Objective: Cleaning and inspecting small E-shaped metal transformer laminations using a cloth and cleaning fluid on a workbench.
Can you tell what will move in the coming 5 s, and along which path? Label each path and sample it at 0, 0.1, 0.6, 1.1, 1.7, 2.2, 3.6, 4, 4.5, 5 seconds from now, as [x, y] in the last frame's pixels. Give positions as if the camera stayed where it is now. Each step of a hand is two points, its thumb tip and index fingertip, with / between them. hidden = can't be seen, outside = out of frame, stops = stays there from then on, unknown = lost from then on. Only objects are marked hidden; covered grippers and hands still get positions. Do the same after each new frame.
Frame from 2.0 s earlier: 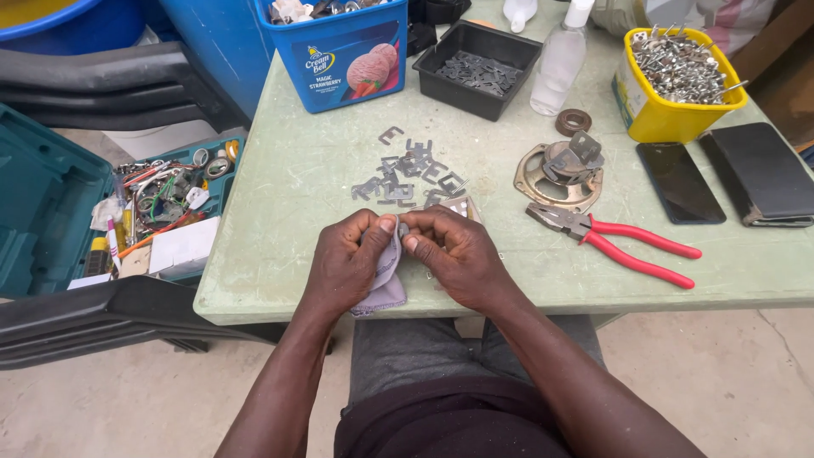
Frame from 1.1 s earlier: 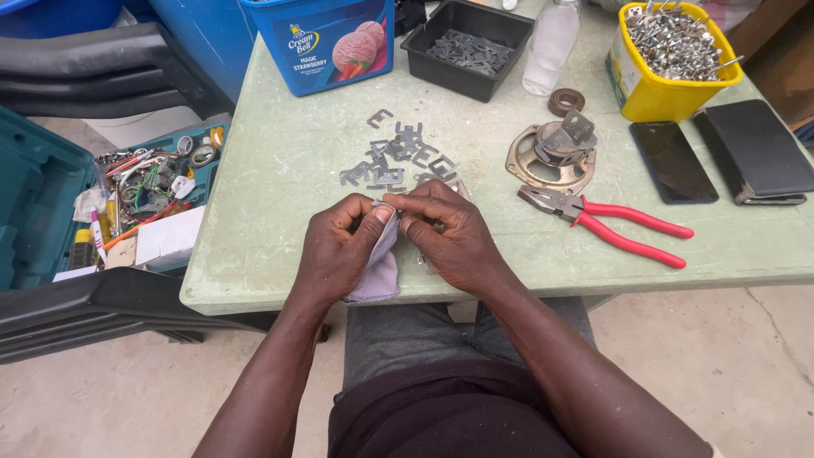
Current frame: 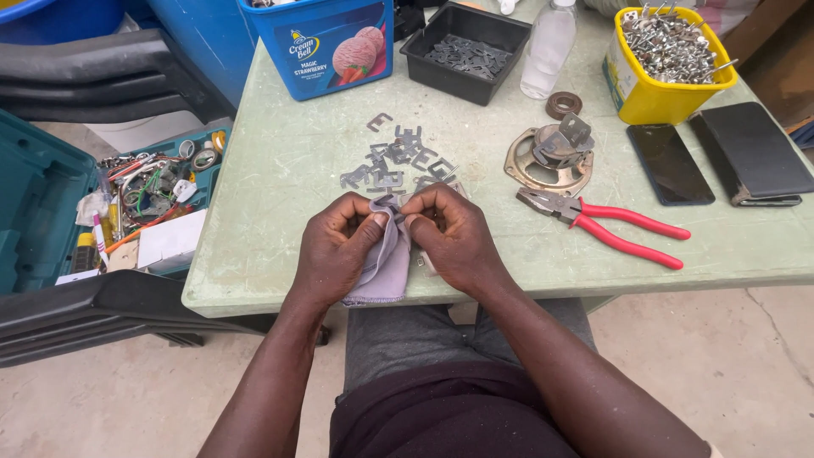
light purple cloth: [385, 258] [386, 258] [386, 257] [387, 261] [385, 262] [388, 266] [322, 231] [306, 240] [308, 235] [380, 244]
E-shaped metal lamination: [422, 188] [422, 188] [422, 188] [422, 188] [422, 188] [422, 188] [422, 188] [422, 188] [415, 183] [403, 209]
left hand: [382, 216]/[386, 220] [386, 219]/[387, 218] [391, 224]/[388, 210] [389, 216]/[383, 225] [389, 212]/[395, 211] [396, 220]/[398, 210] [304, 197]/[292, 202] [292, 200]/[297, 202] [293, 191]/[330, 200] [396, 218]/[399, 219]
right hand: [411, 216]/[404, 209] [413, 214]/[404, 206] [412, 207]/[403, 205] [404, 237]/[402, 236] [403, 233]/[403, 236] [406, 228]/[404, 232] [576, 111]/[564, 100] [446, 179]/[437, 175] [422, 182]/[426, 180] [404, 225]/[407, 218]

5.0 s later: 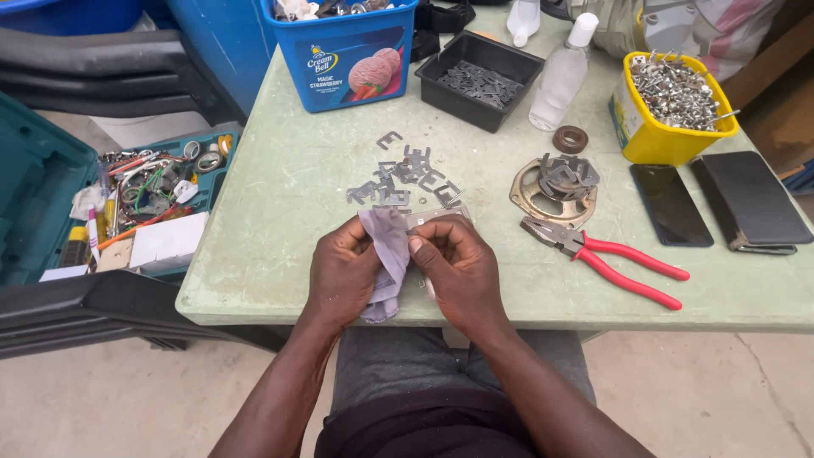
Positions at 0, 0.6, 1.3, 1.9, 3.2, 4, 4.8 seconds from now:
E-shaped metal lamination: [412, 225] [408, 238] [418, 233] [430, 237] hidden hidden hidden
left hand: [406, 233]/[407, 235] [398, 225]/[416, 256] [408, 231]/[406, 276] [404, 226]/[415, 255] [392, 234]/[403, 248] [389, 231]/[396, 250] [387, 228]/[397, 252]
right hand: [411, 241]/[415, 234] [413, 246]/[411, 238] [435, 237]/[433, 230] [448, 237]/[446, 228] [410, 249]/[413, 249] [417, 248]/[415, 266] [418, 243]/[414, 257]

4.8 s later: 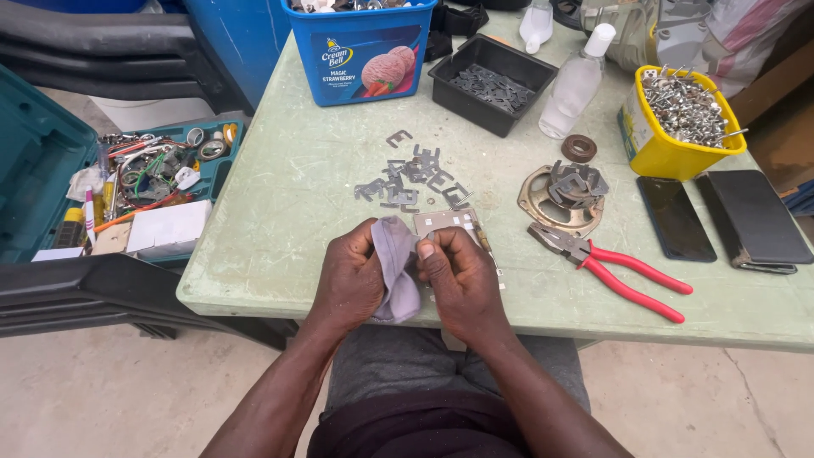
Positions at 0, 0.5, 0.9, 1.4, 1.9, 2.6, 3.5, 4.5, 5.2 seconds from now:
light purple cloth: [396, 267] [373, 256] [395, 271] [354, 246] [320, 238] [334, 244] [416, 276] stops
E-shaped metal lamination: hidden hidden hidden hidden hidden [407, 193] [436, 221] [421, 230] [418, 222]
left hand: [396, 227]/[404, 252] [350, 214]/[390, 235] [404, 237]/[408, 248] [325, 207]/[356, 211] [274, 207]/[299, 202] [321, 203]/[340, 212] [428, 253]/[434, 235] [424, 232]/[414, 251] [422, 235]/[414, 253]
right hand: [427, 244]/[421, 258] [450, 233]/[433, 246] [423, 248]/[417, 257] [569, 210]/[571, 215] [507, 205]/[523, 212] [421, 206]/[427, 203] [456, 237]/[453, 234] [418, 251]/[418, 258] [428, 248]/[426, 253]

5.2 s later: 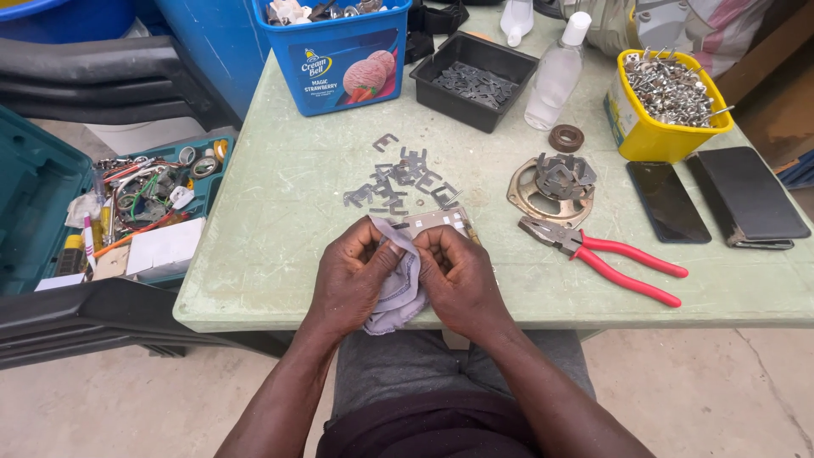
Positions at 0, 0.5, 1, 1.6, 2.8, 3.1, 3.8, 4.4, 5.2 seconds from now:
light purple cloth: [396, 282] [393, 283] [391, 281] [399, 285] [401, 288] [398, 282] [380, 273] [395, 296] [398, 313]
E-shaped metal lamination: [401, 226] [405, 226] [409, 227] [413, 229] [414, 229] [415, 229] [402, 251] [422, 266] [456, 290]
left hand: [404, 239]/[399, 257] [401, 246]/[387, 256] [383, 226]/[394, 264] [403, 245]/[397, 250] [402, 237]/[398, 265] [387, 217]/[399, 258] [343, 207]/[373, 239] [399, 239]/[401, 267] [436, 287]/[442, 259]
right hand: [413, 251]/[412, 256] [410, 254]/[410, 259] [402, 272]/[404, 276] [428, 238]/[420, 235] [424, 243]/[413, 226] [417, 254]/[421, 214] [421, 257]/[425, 212] [413, 262]/[409, 243] [426, 265]/[410, 252]

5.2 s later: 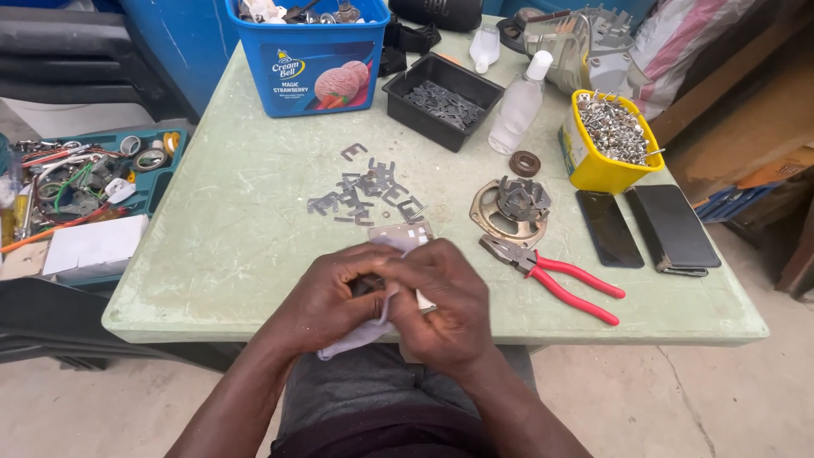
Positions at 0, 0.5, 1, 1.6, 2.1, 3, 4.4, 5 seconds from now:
light purple cloth: [364, 324] [328, 255] [327, 256] [322, 233] [273, 251] [262, 248] [350, 287] [360, 262]
E-shaped metal lamination: [425, 303] [540, 209] [537, 210] hidden hidden hidden hidden hidden
E-shaped metal lamination: hidden hidden hidden hidden hidden [349, 216] [356, 242] [395, 240]
left hand: [403, 300]/[411, 271] [319, 234]/[303, 194] [299, 236]/[299, 207] [320, 239]/[311, 221] [308, 248]/[308, 225] [314, 250]/[325, 233] [346, 260]/[365, 244] [369, 262]/[347, 198]
right hand: [396, 277]/[382, 263] [556, 209]/[553, 194] [542, 217]/[543, 199] [294, 284]/[305, 236] [394, 202]/[382, 197] [364, 223]/[375, 218] [366, 243]/[359, 227] [410, 245]/[411, 233]

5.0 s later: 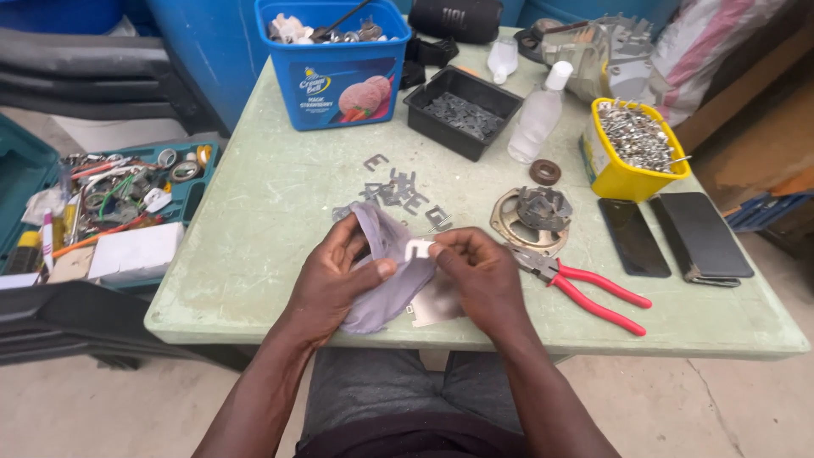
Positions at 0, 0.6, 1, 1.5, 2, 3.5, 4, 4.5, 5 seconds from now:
light purple cloth: [385, 270] [371, 271] [374, 271] [360, 277] [353, 284] [366, 294] [366, 294] [363, 298] [359, 293]
clear plastic bottle with white cap: [538, 117] [538, 117] [538, 117] [542, 109] [446, 252] [411, 236] [406, 241] [423, 243] [588, 96]
E-shaped metal lamination: [418, 249] [433, 267] [434, 275] stops
left hand: [394, 270]/[372, 208] [326, 237]/[326, 200] [354, 249]/[341, 205] [325, 240]/[329, 230] [323, 256]/[318, 205] [330, 283]/[323, 202] [330, 283]/[322, 203] [326, 273]/[323, 206] [322, 247]/[323, 208]
right hand: [433, 254]/[434, 243] [448, 269]/[443, 261] [561, 153]/[572, 139] [534, 107]/[553, 100] [436, 237]/[416, 231] [380, 233]/[376, 214] [378, 238]/[371, 214] [417, 244]/[397, 213] [594, 82]/[623, 35]

